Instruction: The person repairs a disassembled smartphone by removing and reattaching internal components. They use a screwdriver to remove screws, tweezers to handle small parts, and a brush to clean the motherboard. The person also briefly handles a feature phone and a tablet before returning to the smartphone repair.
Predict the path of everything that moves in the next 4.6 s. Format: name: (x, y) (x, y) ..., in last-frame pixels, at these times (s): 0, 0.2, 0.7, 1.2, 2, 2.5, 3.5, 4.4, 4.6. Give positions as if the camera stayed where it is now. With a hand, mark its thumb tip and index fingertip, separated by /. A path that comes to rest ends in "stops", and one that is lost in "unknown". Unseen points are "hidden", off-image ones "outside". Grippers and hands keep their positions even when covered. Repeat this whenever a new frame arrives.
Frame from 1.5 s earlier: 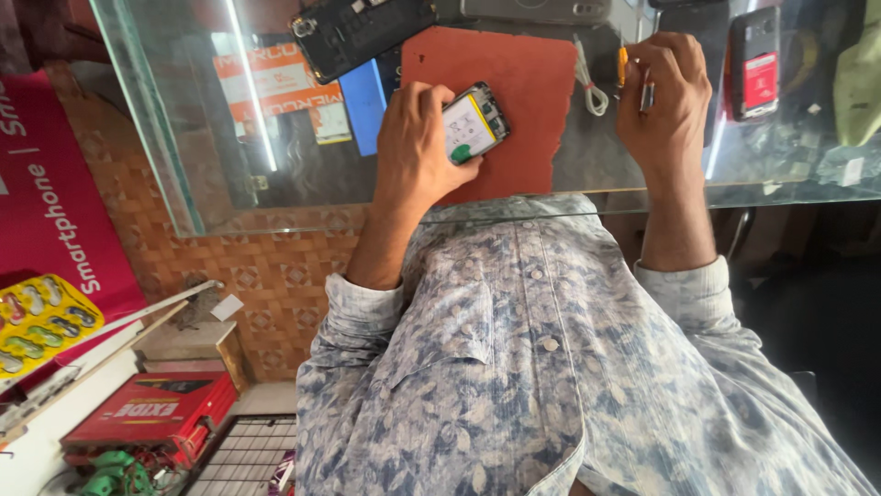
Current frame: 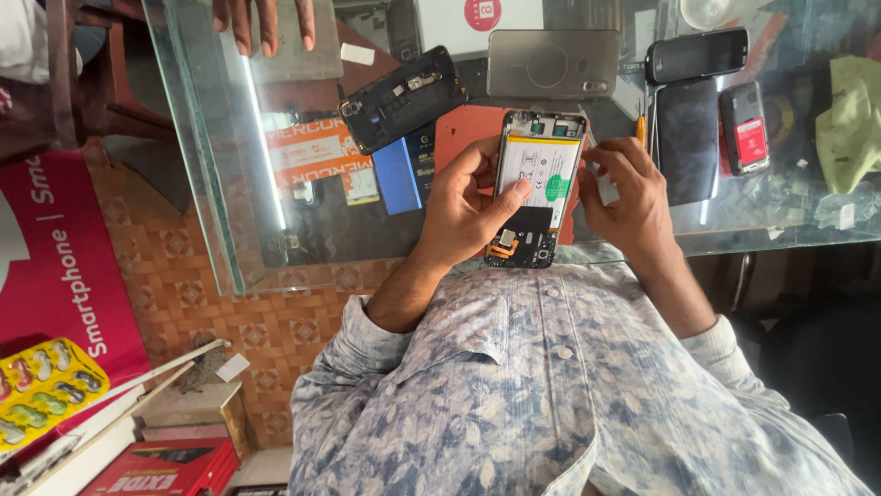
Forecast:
opened smartphone with exposed white battery: (534, 189) (533, 186) (522, 175) (531, 186) (559, 156) (563, 155) (561, 160) (511, 196) (527, 215)
left hand: (526, 187)/(522, 145) (521, 182)/(518, 142) (515, 169)/(501, 131) (525, 174)/(525, 138) (504, 161)/(493, 153) (473, 214)/(501, 174) (481, 197)/(499, 171) (491, 192)/(496, 185) (516, 213)/(523, 197)
right hand: (584, 172)/(587, 154) (577, 180)/(576, 161) (549, 212)/(552, 179) (548, 195)/(594, 123) (576, 169)/(609, 133) (584, 171)/(616, 135) (582, 177)/(617, 143) (564, 192)/(581, 147) (535, 208)/(532, 173)

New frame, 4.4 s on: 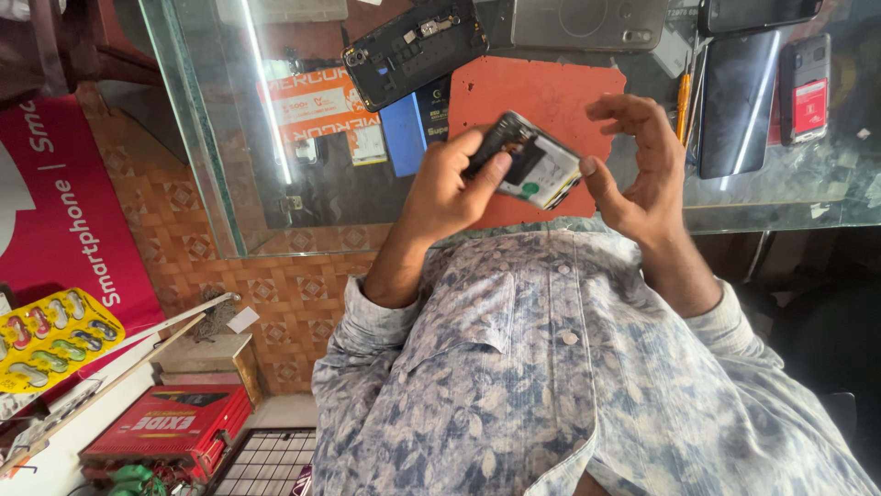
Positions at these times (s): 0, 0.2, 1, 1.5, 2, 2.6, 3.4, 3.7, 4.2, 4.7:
opened smartphone with exposed white battery: (526, 163) (542, 185) (545, 190) (527, 147) (516, 142) (520, 133) (528, 131) (526, 133) (525, 132) (522, 125)
left hand: (504, 159)/(510, 150) (531, 184)/(539, 165) (538, 186)/(542, 175) (486, 139)/(497, 129) (460, 132)/(446, 120) (499, 173)/(478, 137) (502, 170)/(479, 134) (501, 171)/(479, 134) (501, 170)/(479, 134) (559, 186)/(567, 90)
right hand: (585, 161)/(607, 109) (552, 178)/(550, 138) (550, 170)/(554, 160) (534, 194)/(557, 100) (535, 179)/(535, 101) (557, 153)/(575, 83) (596, 139)/(599, 119) (574, 138)/(581, 107) (568, 143)/(572, 112) (689, 123)/(693, 103)

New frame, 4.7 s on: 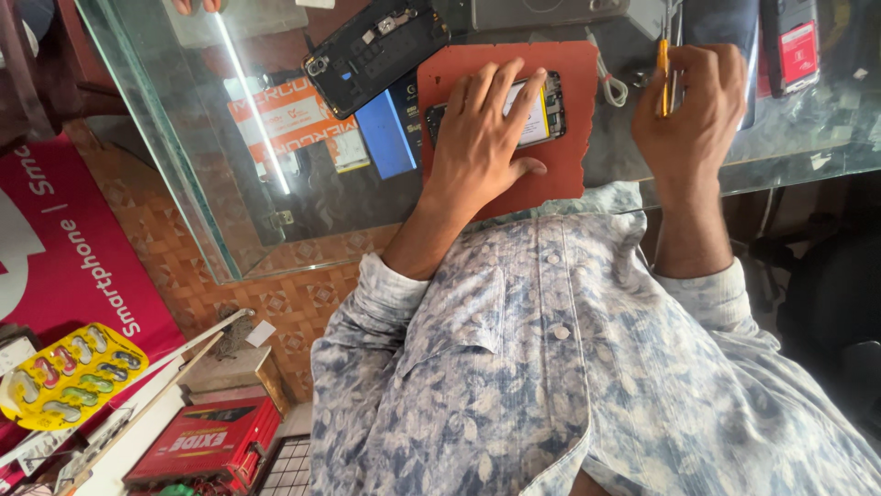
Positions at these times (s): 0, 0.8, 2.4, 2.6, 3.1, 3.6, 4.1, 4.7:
opened smartphone with exposed white battery: (496, 116) (516, 119) (535, 132) (536, 132) (503, 134) (506, 115) (500, 115) (498, 116)
black keypad phone with red battery: (793, 39) (793, 39) (793, 39) (793, 39) (793, 39) (793, 39) (807, 35) (556, 140)
green cleaning brush: hidden hidden (632, 118) (633, 129) (732, 116) hidden hidden outside
left hand: (543, 172)/(535, 74) (520, 73)/(515, 80) (523, 120)/(530, 87) (522, 116)/(530, 84) (502, 99)/(507, 77) (538, 144)/(515, 49) (535, 138)/(516, 55) (543, 147)/(548, 110)

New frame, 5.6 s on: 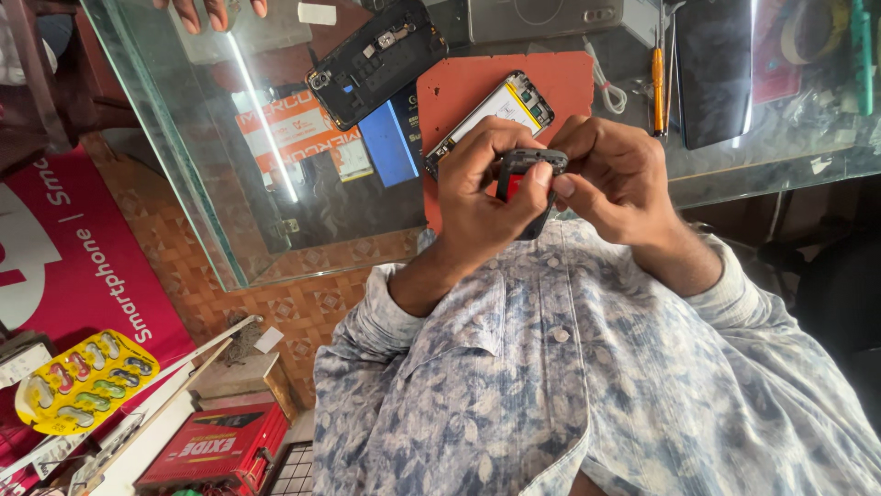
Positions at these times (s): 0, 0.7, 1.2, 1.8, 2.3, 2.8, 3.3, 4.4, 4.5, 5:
black keypad phone with red battery: (530, 189) (536, 210) (536, 212) (541, 208) (539, 207) (559, 129) (567, 129) (562, 123) stops
left hand: (542, 163)/(534, 148) (549, 197)/(538, 174) (547, 189)/(536, 171) (559, 201)/(554, 170) (558, 201)/(557, 171) (505, 170)/(528, 102) (524, 180)/(523, 109) (534, 194)/(521, 105) stops
right hand: (561, 172)/(567, 169) (579, 211)/(566, 191) (568, 201)/(571, 194) (570, 205)/(579, 196) (567, 209)/(580, 199) (567, 164)/(569, 176) (567, 167)/(584, 165) (568, 154)/(568, 160) (568, 154)/(567, 160) (569, 146)/(570, 156)

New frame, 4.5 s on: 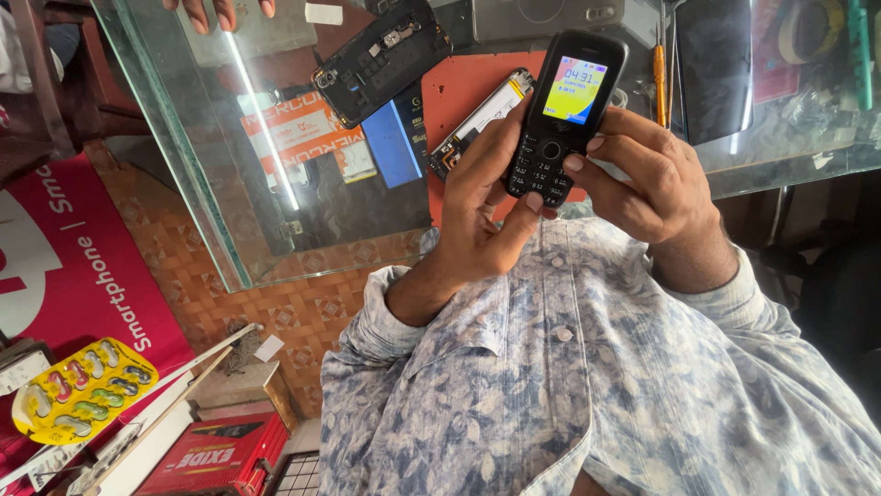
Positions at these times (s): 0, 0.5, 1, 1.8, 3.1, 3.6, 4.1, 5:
opened smartphone with exposed white battery: (487, 125) (487, 125) (487, 125) (487, 125) (505, 124) (511, 125) (509, 128) (503, 131)
black keypad phone with red battery: (564, 121) (563, 120) (563, 128) (569, 143) hidden (801, 68) hidden hidden
left hand: (535, 191)/(525, 101) (537, 193)/(523, 100) (538, 191)/(529, 105) (556, 167)/(541, 87) (513, 160)/(480, 94) stops
right hand: (570, 152)/(569, 157) (571, 144)/(572, 153) (577, 146)/(586, 149) (609, 131)/(616, 108) unknown

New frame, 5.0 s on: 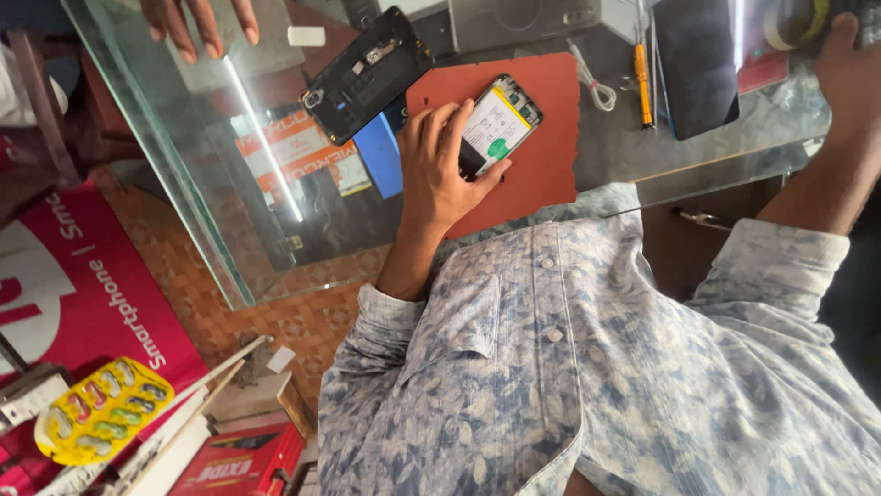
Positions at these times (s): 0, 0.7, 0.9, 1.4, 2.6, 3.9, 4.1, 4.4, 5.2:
opened smartphone with exposed white battery: (489, 132) (473, 138) (480, 150) (481, 174) (487, 189) (504, 237) (504, 247) (501, 254) (484, 171)
left hand: (507, 160)/(467, 101) (503, 153)/(453, 102) (504, 151)/(465, 106) (452, 131)/(472, 151) (449, 187)/(453, 153) (460, 259)/(449, 214) (470, 272)/(451, 230) (473, 274)/(454, 232) (451, 163)/(452, 132)

